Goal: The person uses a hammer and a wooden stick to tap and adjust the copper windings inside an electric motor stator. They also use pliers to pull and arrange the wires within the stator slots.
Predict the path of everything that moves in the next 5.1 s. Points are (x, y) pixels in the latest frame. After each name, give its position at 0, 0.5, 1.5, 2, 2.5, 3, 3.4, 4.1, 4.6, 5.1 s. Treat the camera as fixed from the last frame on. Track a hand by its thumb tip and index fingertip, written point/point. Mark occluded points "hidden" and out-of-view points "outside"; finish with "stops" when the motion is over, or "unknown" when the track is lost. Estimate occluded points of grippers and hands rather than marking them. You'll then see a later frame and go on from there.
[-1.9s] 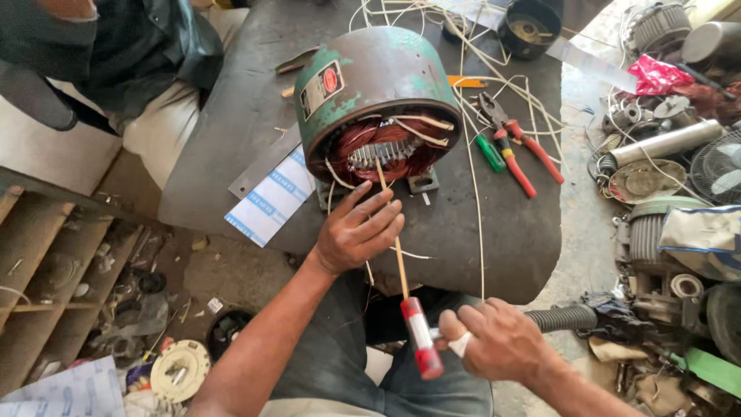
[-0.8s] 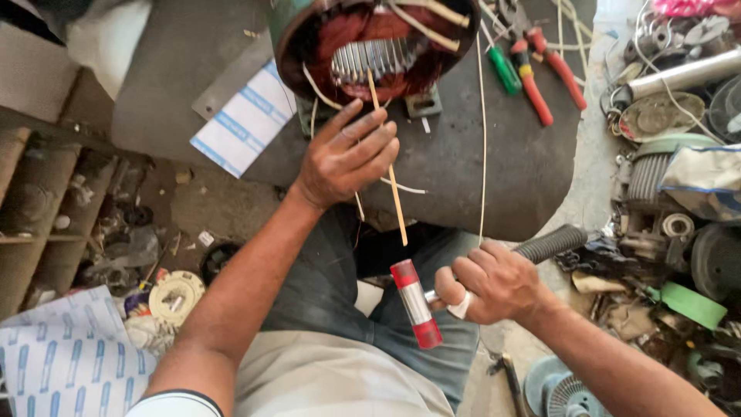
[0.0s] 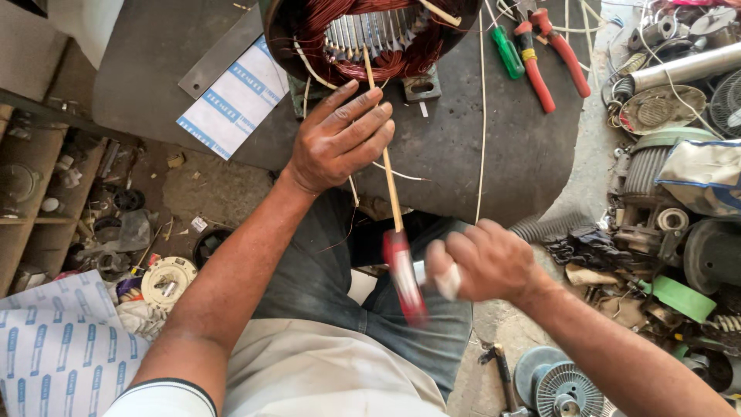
red-tipped mallet with black grip: (480, 257) (476, 248) (471, 262) (475, 244) (476, 249) (482, 244) (479, 322) (433, 312) (467, 331) (460, 316)
thin wooden stick: (383, 139) (380, 150) (376, 146) (378, 141) (375, 145) (381, 145) (404, 162) (404, 162) (404, 162) (429, 160)
green motor stator with copper windings: (370, 23) (370, 23) (370, 23) (370, 23) (370, 23) (370, 23) (370, 23) (385, 41) (435, 84) (435, 84)
left hand: (386, 135)/(390, 129) (381, 141)/(389, 130) (374, 145)/(384, 132) (379, 135)/(388, 127) (374, 140)/(384, 128) (381, 132)/(392, 119) (317, 90)/outside (307, 123)/(290, 12) (346, 195)/(278, 162) (475, 194)/(503, 178)
right hand: (425, 266)/(444, 260) (426, 261)/(439, 246) (416, 269)/(433, 261) (429, 249)/(434, 243) (432, 242)/(437, 242) (424, 243)/(443, 235) (521, 297)/(490, 276) (439, 291)/(452, 266) (488, 318)/(512, 286) (484, 304)/(509, 277)

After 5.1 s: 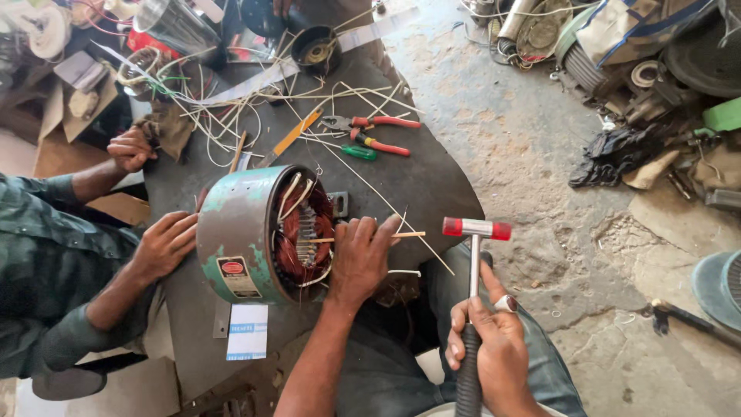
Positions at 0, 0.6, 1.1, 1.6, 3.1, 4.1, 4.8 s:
red-tipped mallet with black grip: (472, 324) (473, 334) (483, 341) (474, 351) (462, 345) (457, 345) (453, 337)
thin wooden stick: (368, 237) (375, 232) (375, 236) (371, 245) (356, 248) (344, 252) (343, 249)
left hand: (396, 237)/(398, 214) (390, 237)/(406, 216) (388, 244)/(401, 222) (382, 250)/(395, 232) (372, 254)/(384, 234) (364, 258)/(375, 236) (364, 253)/(374, 232)
right hand: (474, 301)/(483, 261) (476, 303)/(489, 261) (479, 310)/(493, 262) (474, 319)/(482, 273) (457, 323)/(470, 273) (447, 329)/(457, 279) (443, 317)/(449, 269)

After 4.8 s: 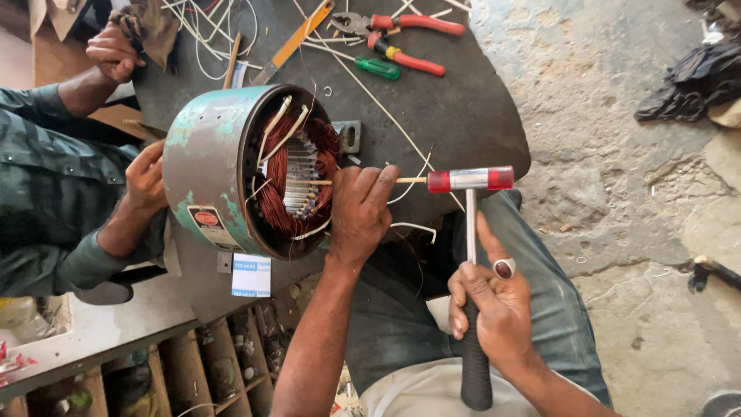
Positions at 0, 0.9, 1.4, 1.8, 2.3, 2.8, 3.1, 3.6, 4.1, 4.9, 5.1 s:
red-tipped mallet with black grip: (474, 290) (419, 97) stops
thin wooden stick: (361, 181) (406, 158) (466, 111) (447, 105) (448, 79) (395, 163) (398, 157) (456, 150) (398, 171) (369, 174) (367, 175)
green motor stator with copper windings: (251, 171) (251, 171) (297, 135) (298, 127) (296, 133) (264, 151) (257, 161) (257, 164) (253, 155) (281, 146) (281, 147)
left hand: (383, 190)/(396, 167) (188, 141)/(147, 130) (246, 80)/(230, 75) (243, 69)/(232, 66) (241, 73)/(233, 70) (204, 120)/(206, 118) (185, 137)/(188, 133) (179, 145)/(175, 135) (185, 130)/(187, 120) (252, 151)/(260, 147) (251, 150)/(259, 146)
right hand: (466, 268)/(479, 214) (344, 150)/(367, 143) (378, 69)/(397, 68) (329, 89)/(329, 63) (363, 104)/(365, 80) (352, 159)/(354, 158) (365, 164)/(360, 155) (417, 145)/(414, 139) (377, 171)/(370, 160) (337, 170)/(320, 159) (337, 172)/(320, 160)

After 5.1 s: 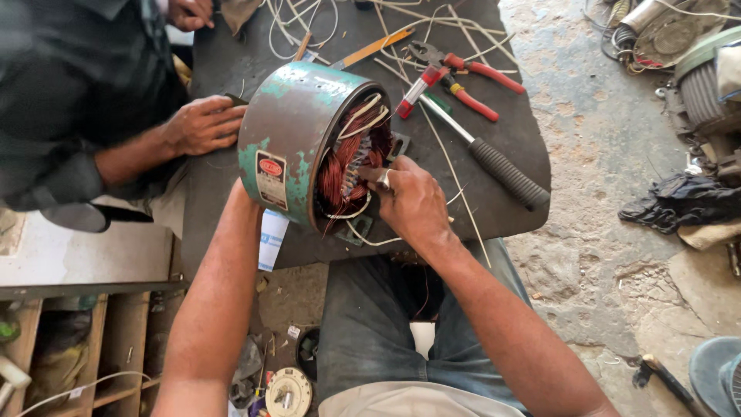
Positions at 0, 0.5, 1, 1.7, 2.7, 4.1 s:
thin wooden stick: (401, 197) (406, 193) (407, 196) (417, 185) (420, 171) (411, 186)
green motor stator with copper windings: (315, 146) (317, 146) (323, 146) (332, 142) (332, 133) (318, 151)
left hand: (285, 139)/(294, 138) (284, 142)/(292, 142) (287, 141)/(295, 143) (298, 134)/(306, 138) (287, 109)/(297, 118) (417, 201)/(432, 175)
right hand: (374, 185)/(362, 170) (386, 186)/(368, 172) (382, 191)/(370, 177) (392, 190)/(376, 175) (383, 169)/(381, 155) (463, 138)/(457, 115)

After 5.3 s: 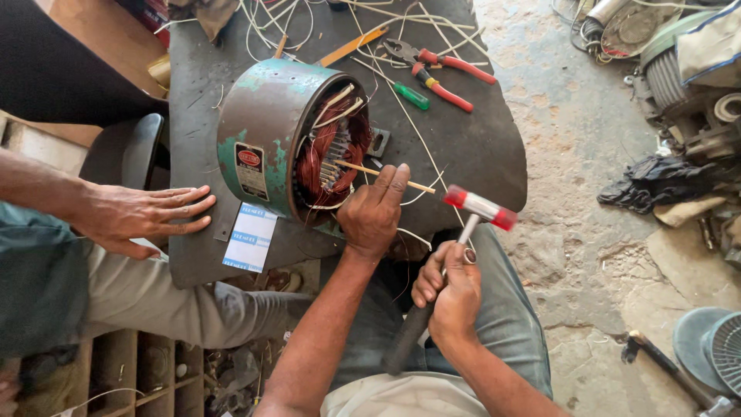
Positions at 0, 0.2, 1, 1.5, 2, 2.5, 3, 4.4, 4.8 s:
red-tipped mallet with black grip: (438, 284) (437, 286) (440, 279) (430, 278) (423, 278) (416, 273) (412, 273) (405, 275) (405, 272)
thin wooden stick: (386, 176) (384, 177) (379, 175) (377, 175) (371, 174) (365, 171) (362, 175) (358, 169) (358, 169)
left hand: (391, 188)/(403, 164) (391, 187)/(403, 163) (386, 191)/(398, 165) (383, 191)/(394, 165) (381, 189)/(390, 164) (376, 186)/(387, 161) (372, 188)/(383, 163) (371, 180)/(380, 159) (370, 182)/(379, 160)
right hand: (460, 243)/(441, 261) (455, 241)/(440, 265) (453, 243)/(442, 263) (453, 240)/(437, 262) (431, 241)/(422, 261) (426, 233)/(414, 258) (418, 235)/(410, 260) (407, 233)/(402, 257) (404, 230)/(401, 253)

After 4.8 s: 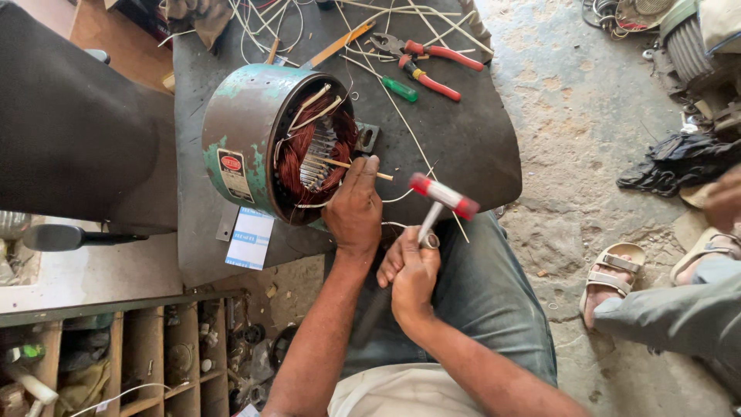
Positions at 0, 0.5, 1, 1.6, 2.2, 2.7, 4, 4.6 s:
red-tipped mallet with black grip: (399, 269) (394, 270) (455, 181) (451, 122) stops
thin wooden stick: (352, 167) (353, 168) (355, 169) hidden hidden hidden (402, 178) hidden
green motor stator with copper windings: (281, 144) (281, 144) (281, 144) (289, 140) (297, 137) (301, 133) (291, 141) (280, 155)
left hand: (365, 179)/(372, 157) (365, 180)/(372, 156) (380, 183)/(377, 160) (238, 91)/(246, 93) (252, 75)/(272, 70) (258, 66)/(276, 64) (228, 101)/(251, 108) (233, 130)/(256, 126)
right hand: (402, 226)/(399, 249) (399, 227)/(396, 249) (440, 177)/(449, 155) (353, 144)/(373, 140) (390, 81)/(413, 81) (363, 77)/(377, 67) (395, 175)/(386, 162) (333, 161)/(358, 144)

